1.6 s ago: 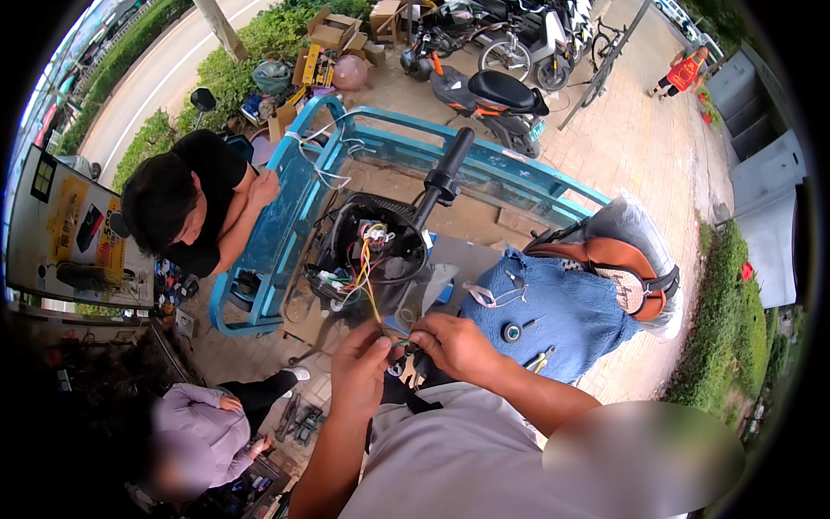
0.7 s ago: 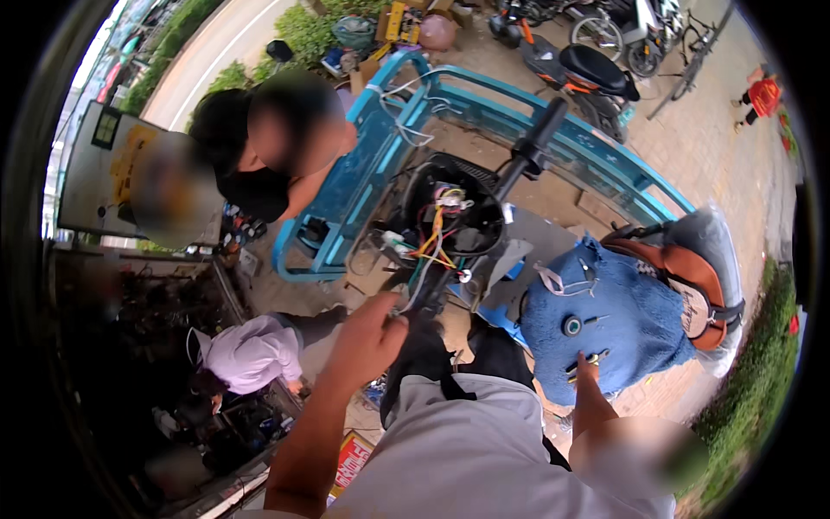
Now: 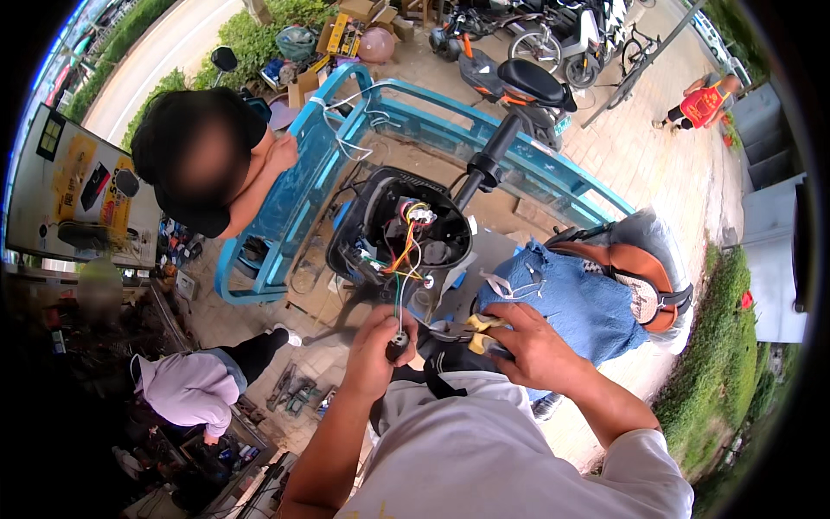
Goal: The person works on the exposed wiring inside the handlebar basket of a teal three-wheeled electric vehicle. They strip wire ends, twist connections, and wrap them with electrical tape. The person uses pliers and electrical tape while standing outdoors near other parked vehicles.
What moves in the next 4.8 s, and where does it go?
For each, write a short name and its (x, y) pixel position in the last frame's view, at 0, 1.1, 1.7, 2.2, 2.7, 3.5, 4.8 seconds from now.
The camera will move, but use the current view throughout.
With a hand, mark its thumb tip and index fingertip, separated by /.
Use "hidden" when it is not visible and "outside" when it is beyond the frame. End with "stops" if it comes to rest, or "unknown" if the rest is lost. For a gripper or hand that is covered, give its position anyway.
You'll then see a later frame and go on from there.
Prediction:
yellow-handled pliers: (475, 333) (448, 315) (449, 322) (448, 326) (461, 318) (551, 350) (551, 350)
small black cylindrical switch: (398, 343) (401, 344) (402, 342) (402, 345) (395, 336) (423, 334) hidden
left hand: (388, 318)/(407, 320) (402, 314)/(421, 312) (407, 313)/(421, 313) (406, 317)/(418, 317) (397, 308)/(411, 314) (403, 310)/(423, 305) (422, 324)/(418, 320)
right hand: (498, 355)/(494, 336) (486, 327)/(489, 315) (470, 343)/(475, 323) (472, 342)/(476, 326) (471, 335)/(477, 323) (415, 351)/(424, 314) (433, 312)/(417, 300)

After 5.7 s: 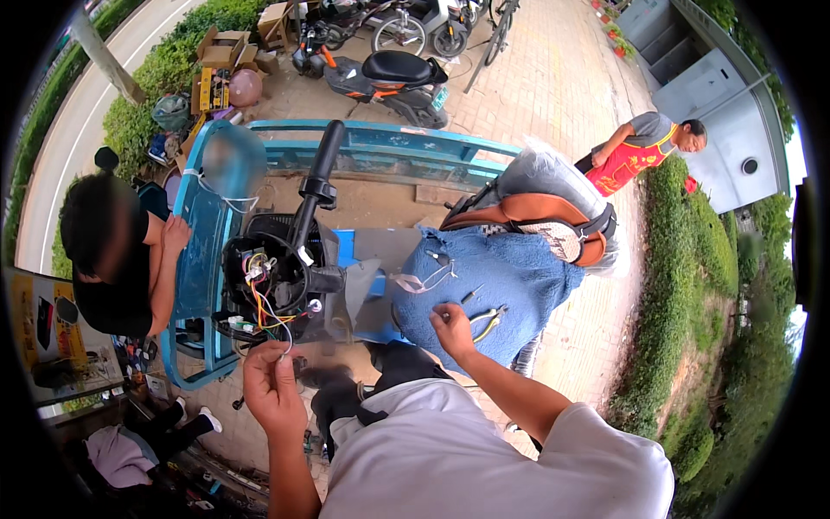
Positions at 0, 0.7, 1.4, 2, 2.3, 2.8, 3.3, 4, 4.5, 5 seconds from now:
yellow-handled pliers: (488, 320) (499, 336) (496, 336) (494, 336) (533, 389) (537, 320) (522, 331) (444, 338) (435, 317) (418, 307)
bundle of colored wires: (270, 311) (265, 316) (263, 313) (251, 319) stops
left hand: (282, 359)/(279, 353) (281, 364)/(281, 353) (270, 359)/(270, 350) (252, 364)/(252, 356) (246, 356)/(247, 347) (247, 353)/(247, 345) (248, 350)/(246, 342) (254, 355)/(255, 345) (259, 357)/(259, 345) (264, 356)/(263, 345)
right hand: (430, 319)/(433, 314) (503, 317)/(498, 329) (510, 352)/(512, 355) (483, 335)/(490, 335) (519, 385)/(521, 393) (519, 321)/(525, 322) (509, 332)/(517, 334) (438, 358)/(445, 349) (416, 335)/(431, 330) (417, 326)/(424, 317)

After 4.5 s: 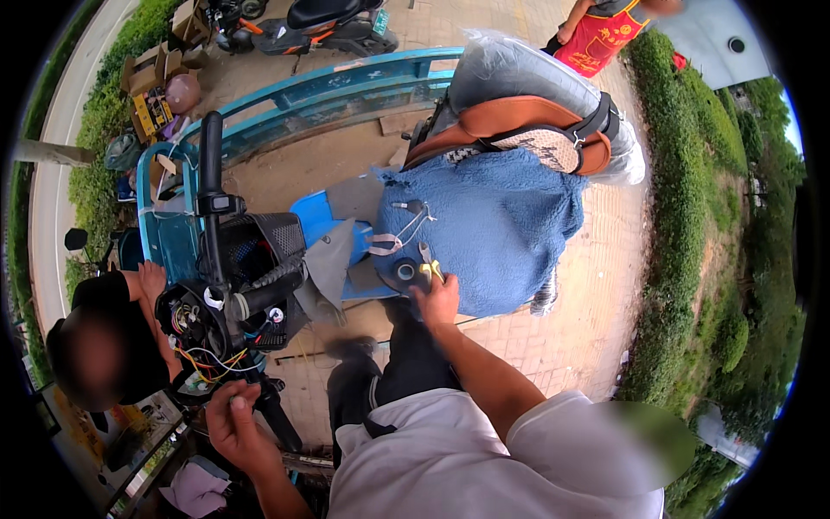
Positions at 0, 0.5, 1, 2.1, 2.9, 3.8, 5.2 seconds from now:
yellow-handled pliers: (429, 267) (407, 260) (437, 236) (310, 339) (297, 354) (288, 341) (315, 339)
roll of black electrical tape: (406, 271) (406, 280) (453, 221) stops
left hand: (233, 399)/(230, 386) (236, 398)/(232, 385) (243, 405)/(239, 395) (258, 380)/(254, 368) (252, 385)/(249, 375) (259, 399)/(242, 389) (242, 376)/(242, 365)
right hand: (415, 289)/(430, 278) (414, 278)/(419, 266) (432, 257)/(444, 245) (361, 353)/(318, 338) (348, 368)/(305, 351) (340, 392)/(298, 389) (354, 353)/(322, 335)

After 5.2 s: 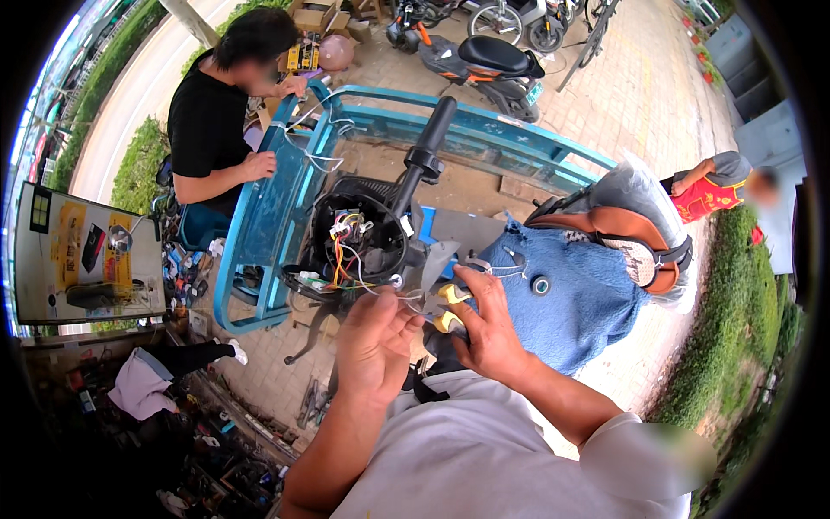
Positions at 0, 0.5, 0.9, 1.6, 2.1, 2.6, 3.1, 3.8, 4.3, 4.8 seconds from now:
yellow-handled pliers: (444, 306) (438, 308) (445, 310) (441, 252) (543, 324) stops
left hand: (383, 299)/(388, 291) (383, 300)/(386, 293) (420, 320)/(396, 284) (395, 300)/(373, 311) (369, 321)/(367, 299) (378, 330)/(378, 313) (363, 333)/(356, 319) (408, 323)/(411, 313) (379, 326)/(381, 310) (378, 311)/(377, 301)
right hand: (458, 334)/(451, 305) (451, 334)/(442, 304) (457, 340)/(450, 309) (458, 304)/(421, 290) (529, 335)/(540, 332) (411, 303)/(411, 293) (390, 300)/(392, 282) (418, 322)/(415, 322) (419, 316)/(411, 308) (399, 298)/(394, 292)

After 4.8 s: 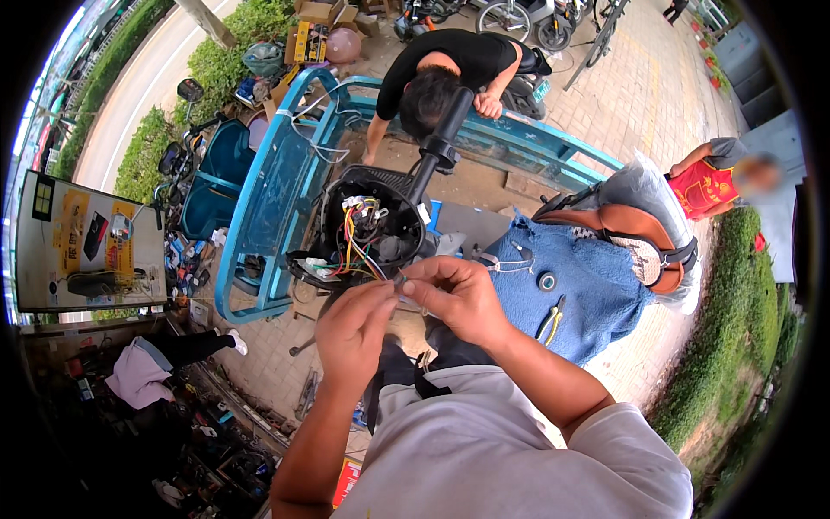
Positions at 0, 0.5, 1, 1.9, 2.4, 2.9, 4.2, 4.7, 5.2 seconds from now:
bundle of colored wires: (359, 250) (354, 245) (352, 227) (354, 243) (349, 242) (362, 250) stops
left hand: (387, 300)/(386, 289) (392, 292)/(380, 272) (377, 267)/(362, 246) (372, 281)/(376, 268) (375, 285)/(374, 270) (375, 287)/(373, 278) (377, 294)/(374, 285) stops
right hand: (409, 287)/(404, 281) (404, 293)/(396, 281) (401, 276)/(398, 272) (388, 278)/(386, 278) (385, 279)/(379, 277) (408, 309)/(403, 291) (393, 288)/(399, 286) (407, 297)/(398, 281) (399, 294)/(399, 276)

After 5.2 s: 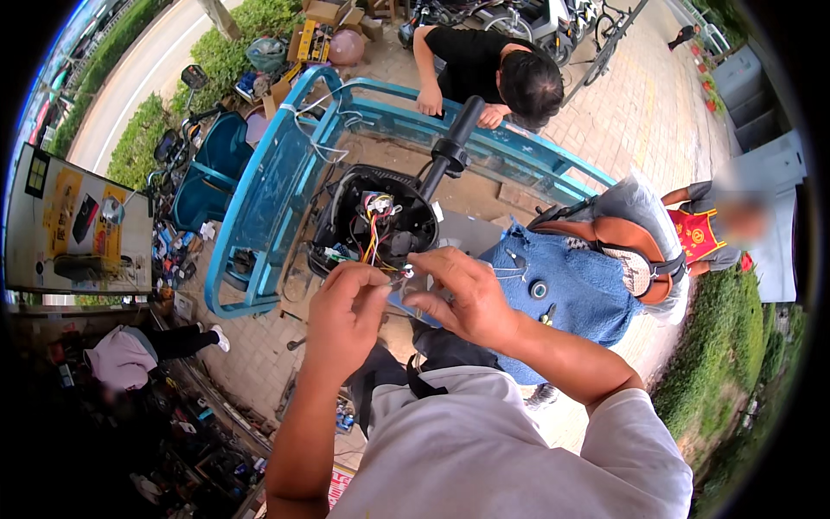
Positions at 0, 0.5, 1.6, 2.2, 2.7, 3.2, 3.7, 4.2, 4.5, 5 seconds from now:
bundle of colored wires: (375, 247) (374, 249) (366, 254) (373, 252) (373, 248) (374, 247) (372, 249) (376, 260) (364, 250) (347, 244)
left hand: (383, 290)/(381, 282) (381, 292)/(377, 284) (366, 296)/(365, 290) (389, 299)/(390, 290) (389, 300)/(386, 284) (391, 305)/(394, 287) (389, 313)/(391, 302) (381, 333)/(388, 317) (373, 349)/(363, 319) (339, 321)/(353, 304)
right hand: (411, 288)/(411, 270) (405, 276)/(399, 295) (406, 283)/(411, 270) (433, 312)/(424, 306) (408, 302)/(405, 299) (412, 313)/(407, 301) (410, 308)/(409, 301) (395, 307)/(391, 320) (381, 318)/(371, 318) (358, 320)/(355, 314)

